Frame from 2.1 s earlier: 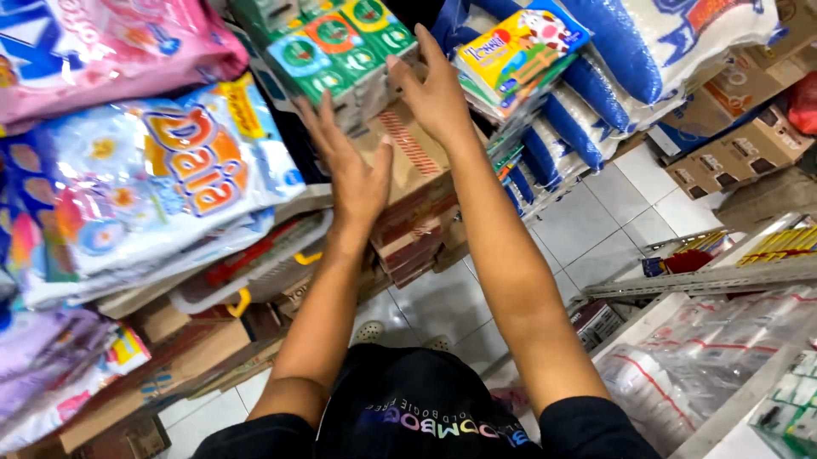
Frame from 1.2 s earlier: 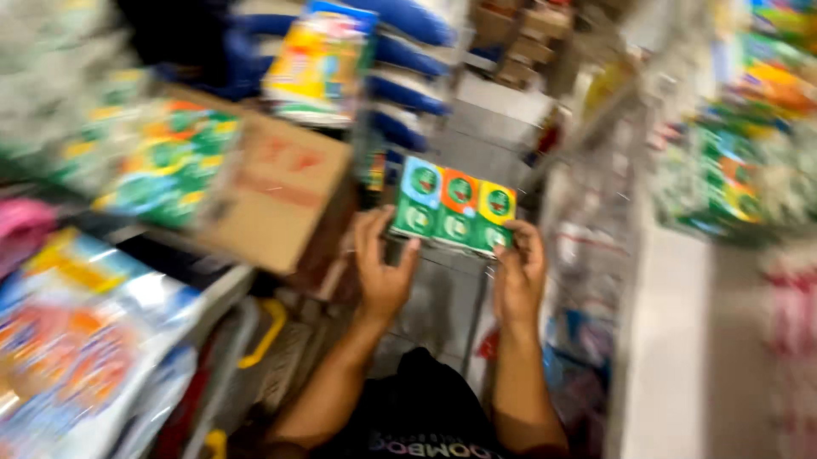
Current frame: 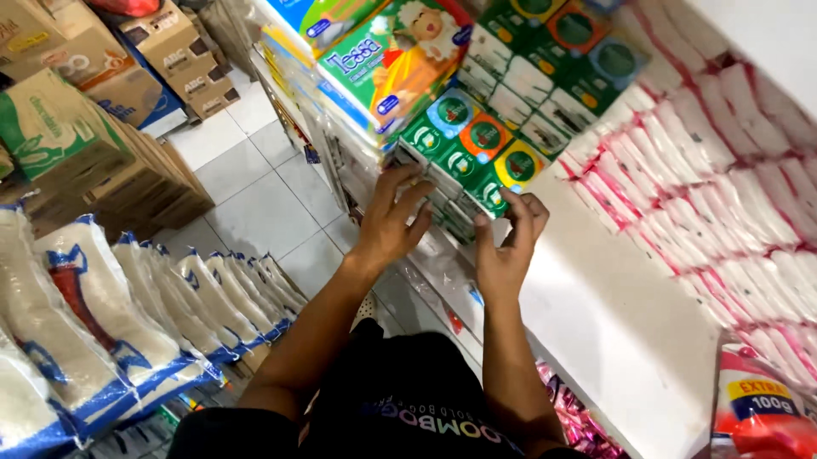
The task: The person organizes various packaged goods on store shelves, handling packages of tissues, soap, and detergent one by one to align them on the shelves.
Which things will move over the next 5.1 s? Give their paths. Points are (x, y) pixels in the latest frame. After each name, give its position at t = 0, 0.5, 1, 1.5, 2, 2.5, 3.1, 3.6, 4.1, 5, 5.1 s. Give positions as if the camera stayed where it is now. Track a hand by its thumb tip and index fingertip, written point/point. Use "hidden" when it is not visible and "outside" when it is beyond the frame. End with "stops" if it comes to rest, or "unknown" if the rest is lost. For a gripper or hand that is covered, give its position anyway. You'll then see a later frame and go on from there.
green tissue multipack: (472, 153) (524, 93) stops
green Paseo tissue multipack: outside outside outside outside (248, 407) (409, 219) outside outside stops
left hand: (425, 206)/(428, 182) (289, 340)/(278, 336) outside outside outside (363, 346)/(340, 325) outside (540, 33)/outside (117, 424)/(89, 423) outside outside
right hand: (479, 218)/(505, 193) (304, 352)/(309, 345) outside outside (279, 435)/(287, 421) (470, 288)/(470, 275) (654, 15)/outside (628, 69)/(641, 58) (226, 313)/(227, 311) outside outside

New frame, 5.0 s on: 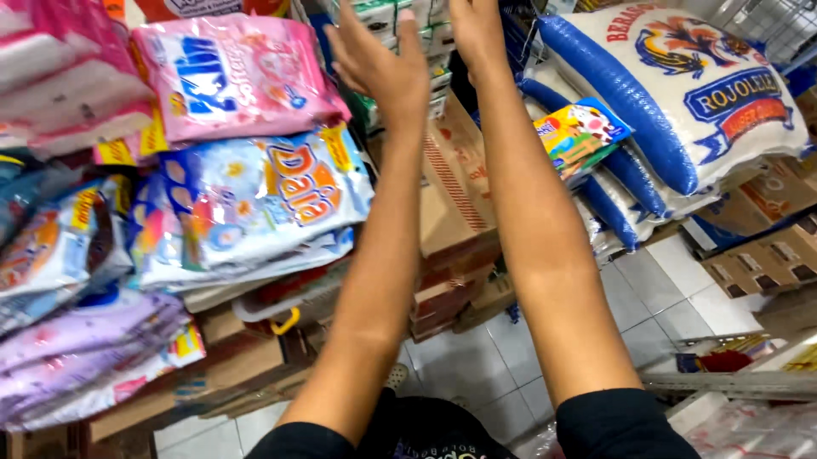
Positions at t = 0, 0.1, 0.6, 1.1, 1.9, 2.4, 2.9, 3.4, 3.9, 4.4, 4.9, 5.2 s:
green tissue multipack: (402, 13) (387, 9) (473, 30) outside outside outside stops
green tissue multipack: hidden hidden (367, 26) hidden hidden hidden hidden (351, 43) (414, 36) (579, 308) outside outside
left hand: (407, 19)/(334, 4) (418, 26)/(351, 5) (499, 102)/(440, 69) (712, 380)/(701, 346) outside outside (605, 140)/(601, 128) unknown
right hand: outside outside (574, 48)/(563, 30) outside/(791, 446) outside outside (683, 217)/(666, 226) (389, 10)/(393, 19) (470, 53)/(470, 41) (630, 347)/(651, 321) outside outside

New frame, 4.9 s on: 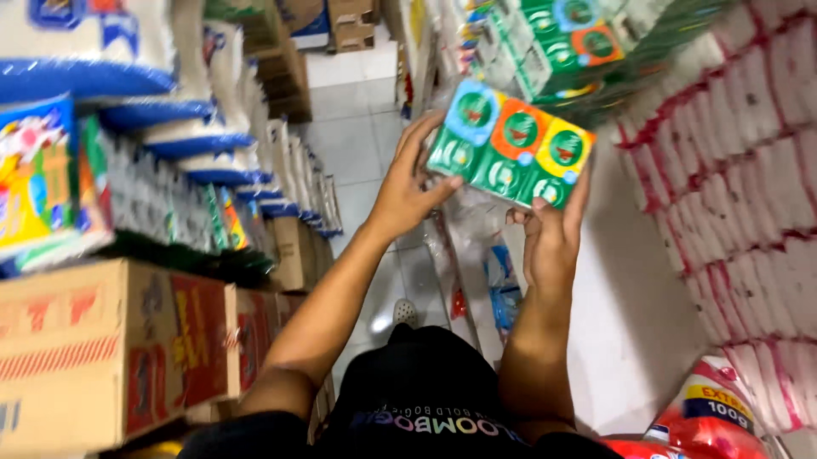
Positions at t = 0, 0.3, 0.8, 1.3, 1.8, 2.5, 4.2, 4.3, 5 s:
green tissue multipack: (511, 147) (592, 29) (587, 52) stops
green tissue multipack: hidden hidden hidden hidden hidden outside (794, 47) (804, 22) outside
left hand: (459, 177)/(438, 113) (552, 7)/outside outside (324, 88)/(321, 73) outside outside unknown
right hand: (536, 196)/(577, 147) (604, 103)/(657, 76) (590, 86)/(639, 74) (367, 123)/(366, 132) outside outside outside outside (608, 123)/(590, 129)

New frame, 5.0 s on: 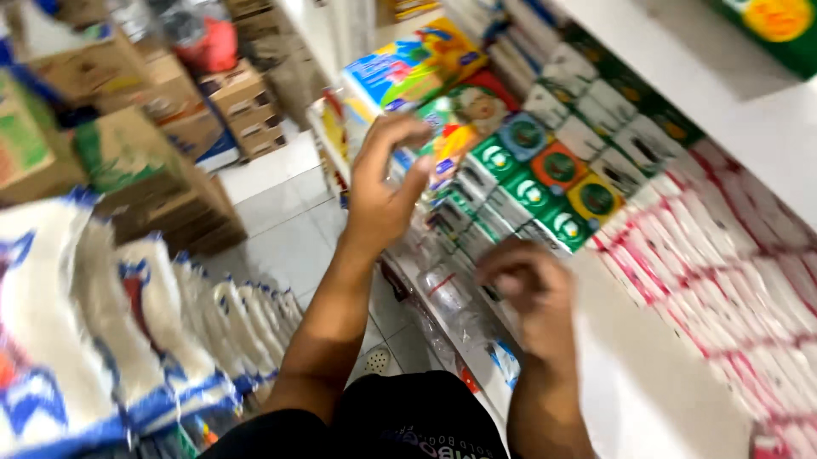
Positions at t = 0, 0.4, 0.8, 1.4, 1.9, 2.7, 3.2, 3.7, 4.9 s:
green tissue multipack: hidden hidden hidden outside outside (523, 218) (480, 141) (459, 181) hidden
left hand: (428, 158)/(423, 130) (274, 397)/(261, 392) outside outside outside (432, 196)/(409, 151) (407, 125)/(394, 83) (270, 290)/(246, 266) outside
right hand: (508, 271)/(497, 267) (343, 320)/(339, 317) outside outside (415, 443)/(423, 425) (532, 291)/(573, 240) (479, 212)/(532, 175) (321, 335)/(325, 320) outside

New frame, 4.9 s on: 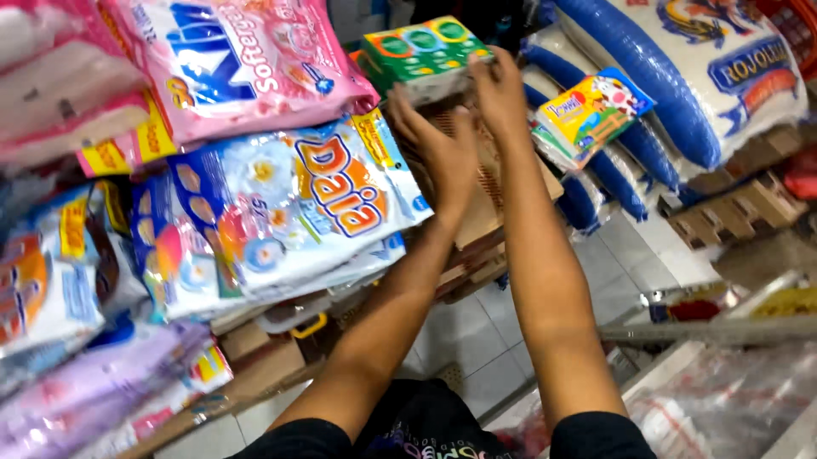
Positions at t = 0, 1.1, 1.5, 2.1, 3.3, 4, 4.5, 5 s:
green tissue multipack: (425, 56) outside outside hidden hidden hidden outside hidden
green tissue multipack: hidden hidden hidden (539, 62) (643, 98) outside hidden hidden
left hand: (462, 111)/(395, 90) outside outside (766, 248)/(777, 233) (554, 163)/(523, 128) outside outside outside
right hand: (475, 61)/(480, 51) outside outside outside (647, 127)/(649, 114) outside outside outside

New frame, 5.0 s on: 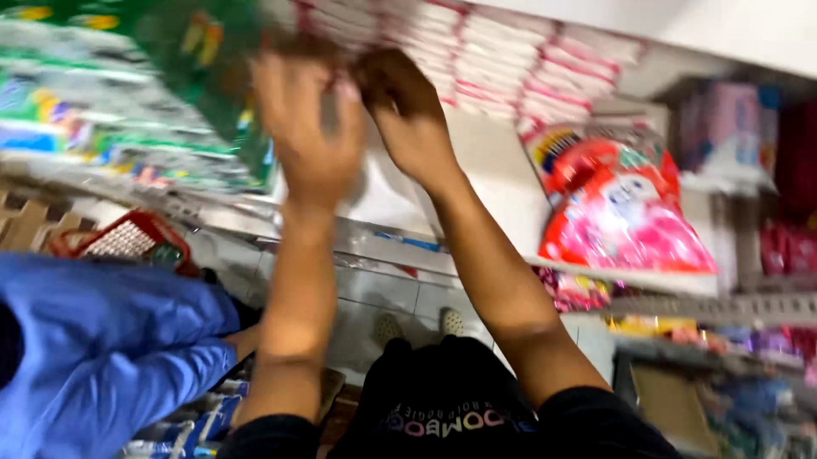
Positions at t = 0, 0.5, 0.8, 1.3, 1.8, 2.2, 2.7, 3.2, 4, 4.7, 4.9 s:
left hand: (350, 90)/(333, 73) (484, 339)/(490, 333) (571, 378)/(577, 376) outside outside outside outside outside outside outside outside
right hand: (377, 92)/(370, 81) (511, 349)/(501, 347) (579, 391)/(568, 383) outside outside outside outside outside outside outside outside

